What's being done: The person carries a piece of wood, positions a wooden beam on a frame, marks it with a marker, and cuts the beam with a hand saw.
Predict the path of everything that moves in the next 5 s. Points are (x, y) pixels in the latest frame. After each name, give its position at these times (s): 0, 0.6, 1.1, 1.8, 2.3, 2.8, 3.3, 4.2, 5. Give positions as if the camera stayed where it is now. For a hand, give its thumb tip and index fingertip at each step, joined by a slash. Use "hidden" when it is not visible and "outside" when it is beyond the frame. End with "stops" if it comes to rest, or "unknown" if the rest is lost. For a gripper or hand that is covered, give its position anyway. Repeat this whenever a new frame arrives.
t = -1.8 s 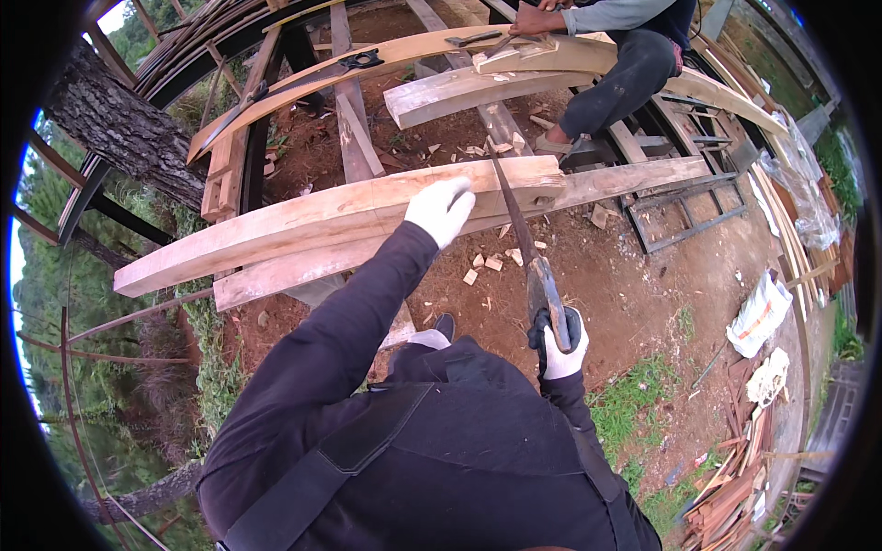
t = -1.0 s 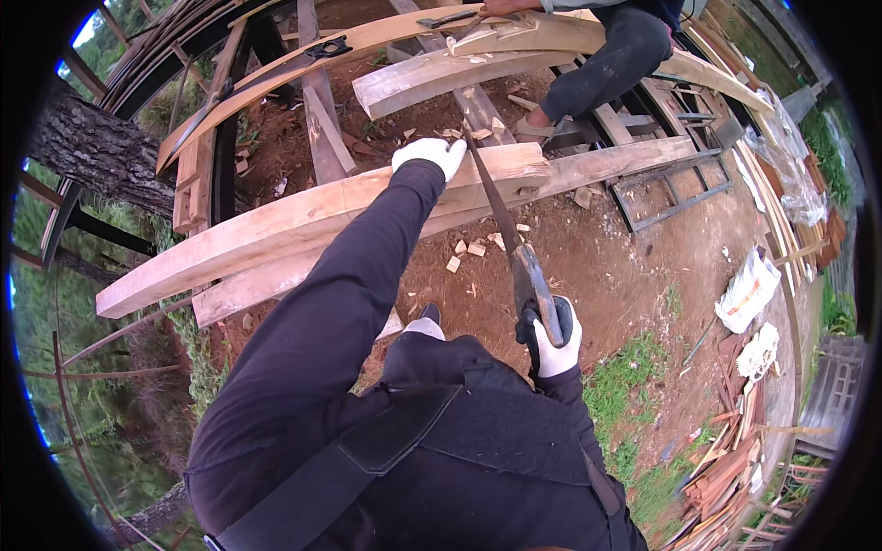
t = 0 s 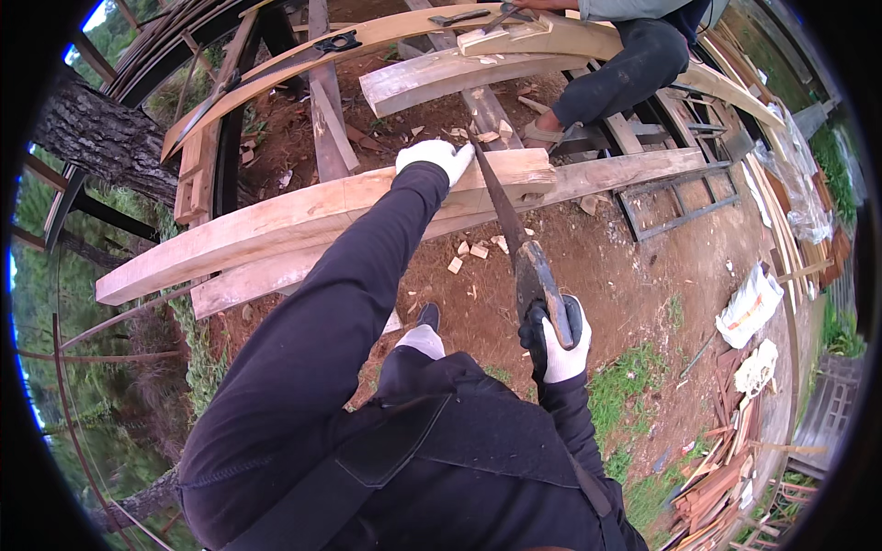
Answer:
hand saw with dark handle: (522, 249) (522, 236) (521, 242) (508, 188) (502, 187) (516, 194) (500, 183) (492, 168) (500, 177)
left hand: (468, 146)/(445, 160) (472, 147)/(448, 161) (468, 147)/(445, 162) (474, 147)/(452, 159) (457, 137)/(446, 154) (496, 188)/(495, 181) (686, 491)/(710, 455) (453, 200)/(440, 152) (460, 203)/(446, 156)
right hand: (534, 308)/(540, 301) (535, 293)/(540, 288) (531, 301)/(536, 291) (522, 243)/(528, 238) (518, 235)/(522, 232) (501, 211)/(507, 207) (491, 221)/(501, 212) (497, 214)/(503, 211) (517, 226)/(524, 223)

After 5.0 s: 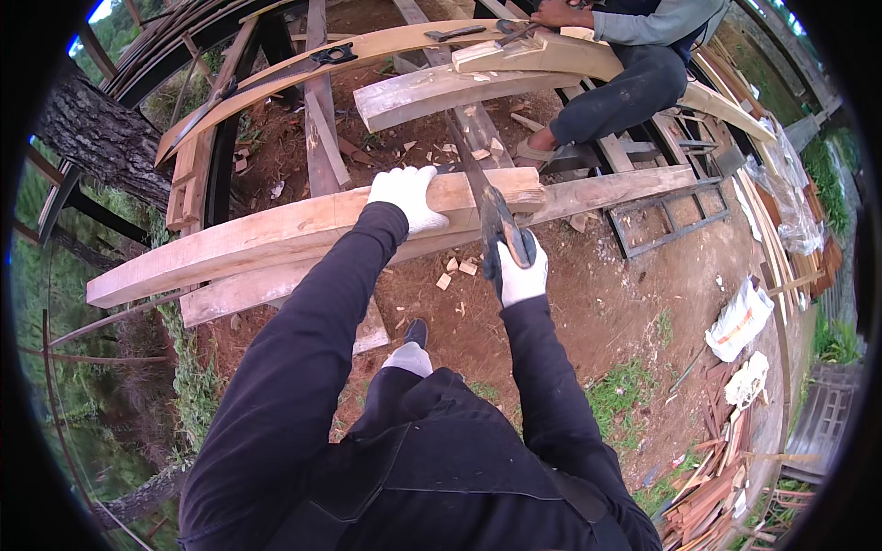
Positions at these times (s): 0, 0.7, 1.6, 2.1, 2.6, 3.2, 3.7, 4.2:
hand saw with dark handle: (487, 197) (501, 271) (487, 197) (489, 188) (491, 195) (485, 197) stops
left hand: (446, 221)/(433, 174) (437, 218)/(423, 170) (454, 188)/(433, 174) (455, 178)/(435, 179) stops
right hand: (503, 246)/(510, 243) (508, 329)/(511, 319) (493, 254)/(500, 250) (494, 246)/(500, 247) (494, 254)/(498, 249) (492, 256)/(500, 250) (494, 257)/(500, 252) (495, 261)/(501, 259)

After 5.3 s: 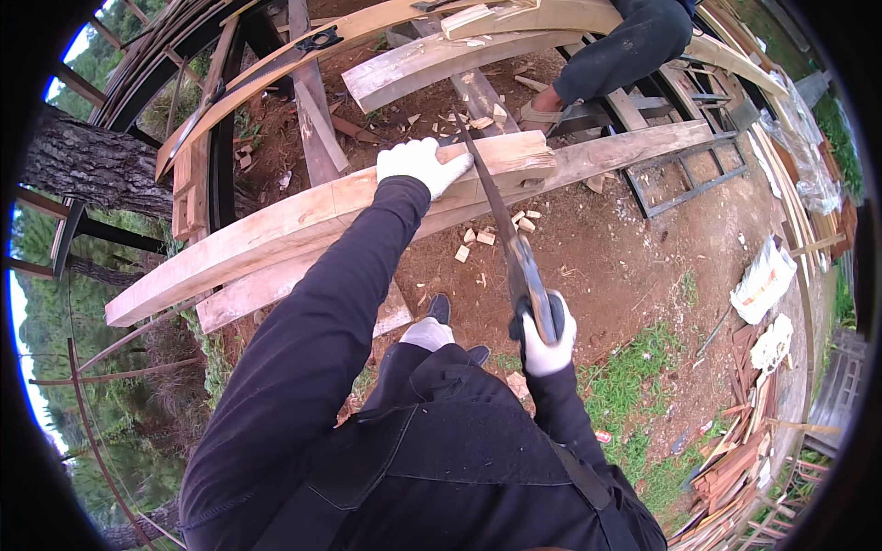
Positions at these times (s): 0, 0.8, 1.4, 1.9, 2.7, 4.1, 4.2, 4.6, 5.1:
hand saw with dark handle: (511, 241) (499, 184) (497, 204) (496, 199) (505, 228) (509, 274) (494, 226) (511, 274) (479, 147)
left hand: (469, 160)/(429, 155) (475, 160)/(436, 154) (459, 153)/(431, 156) (446, 147)/(432, 157) (442, 144)/(429, 153) (436, 148)/(421, 158) (436, 147)/(421, 157) (440, 148)/(428, 156) (451, 144)/(435, 152)
right hand: (519, 313)/(525, 303) (504, 255)/(511, 242) (503, 268)/(512, 261) (504, 262)/(512, 256) (509, 299)/(518, 287) (510, 336)/(517, 321) (501, 294)/(507, 281) (518, 346)/(524, 333) (490, 206)/(513, 175)

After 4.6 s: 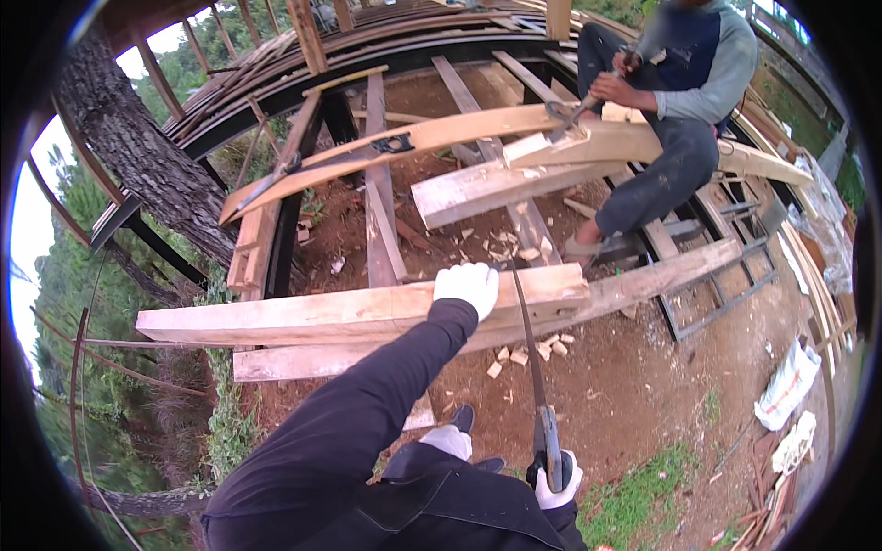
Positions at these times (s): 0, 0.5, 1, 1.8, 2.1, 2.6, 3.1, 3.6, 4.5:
hand saw with dark handle: (539, 393) (526, 277) (524, 280) (526, 269) (545, 383) (529, 316) (531, 326) (537, 296) (532, 315)
left hand: (491, 272)/(480, 277) (502, 271)/(486, 275) (509, 313)/(496, 269) (505, 303)/(492, 263) (503, 314)/(487, 270) (502, 312)/(488, 268) (504, 310)/(488, 268) (513, 310)/(498, 263) (513, 316)/(498, 268)
right hand: (536, 456)/(543, 445) (529, 331)/(553, 304) (529, 329)/(544, 306) (527, 317)/(545, 291) (542, 439)/(562, 412) (530, 372)/(549, 344) (534, 390)/(553, 360) (538, 352)/(555, 327) (535, 373)/(556, 344)

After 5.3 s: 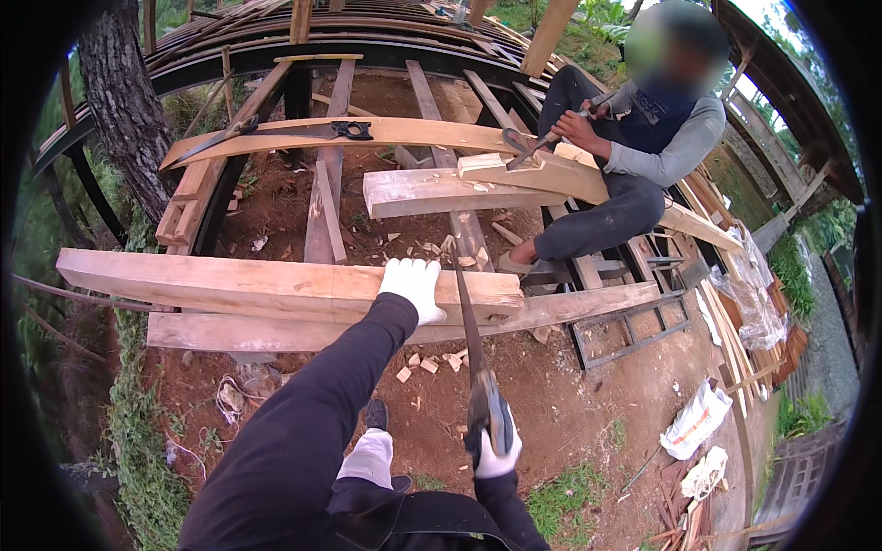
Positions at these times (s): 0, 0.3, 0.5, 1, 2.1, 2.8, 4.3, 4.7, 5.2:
hand saw with dark handle: (478, 366) (480, 309) (475, 349) (469, 326) (472, 372) (477, 377) (471, 388) (477, 378) (477, 358)
right hand: (479, 426)/(496, 398) (478, 365)/(496, 342) (475, 408)/(491, 380) (473, 388)/(494, 362) (468, 430)/(489, 402) (476, 428)/(496, 400) (472, 447)/(491, 415) (480, 434)/(498, 404) (479, 417)/(497, 389)

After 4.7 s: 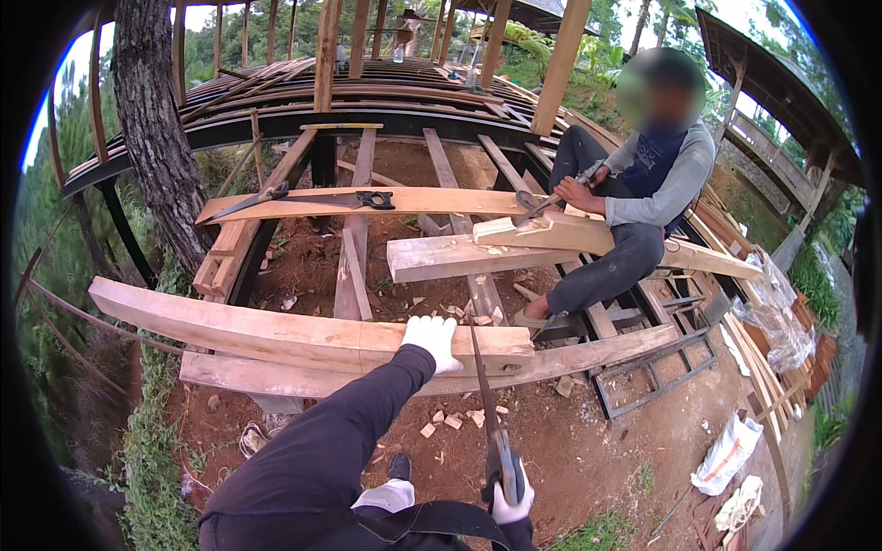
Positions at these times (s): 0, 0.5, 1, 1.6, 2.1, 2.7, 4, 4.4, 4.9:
hand saw with dark handle: (492, 423) (493, 406) (490, 401) (496, 437) (493, 416) (491, 450) (497, 348) (493, 357) (494, 370)
right hand: (494, 474)/(511, 447) (494, 460)/(512, 433) (490, 454)/(507, 428) (496, 486)/(513, 459) (491, 469)/(507, 446) (490, 498)/(508, 470) (496, 396)/(511, 378) (496, 411)/(512, 389) (489, 420)/(507, 398)

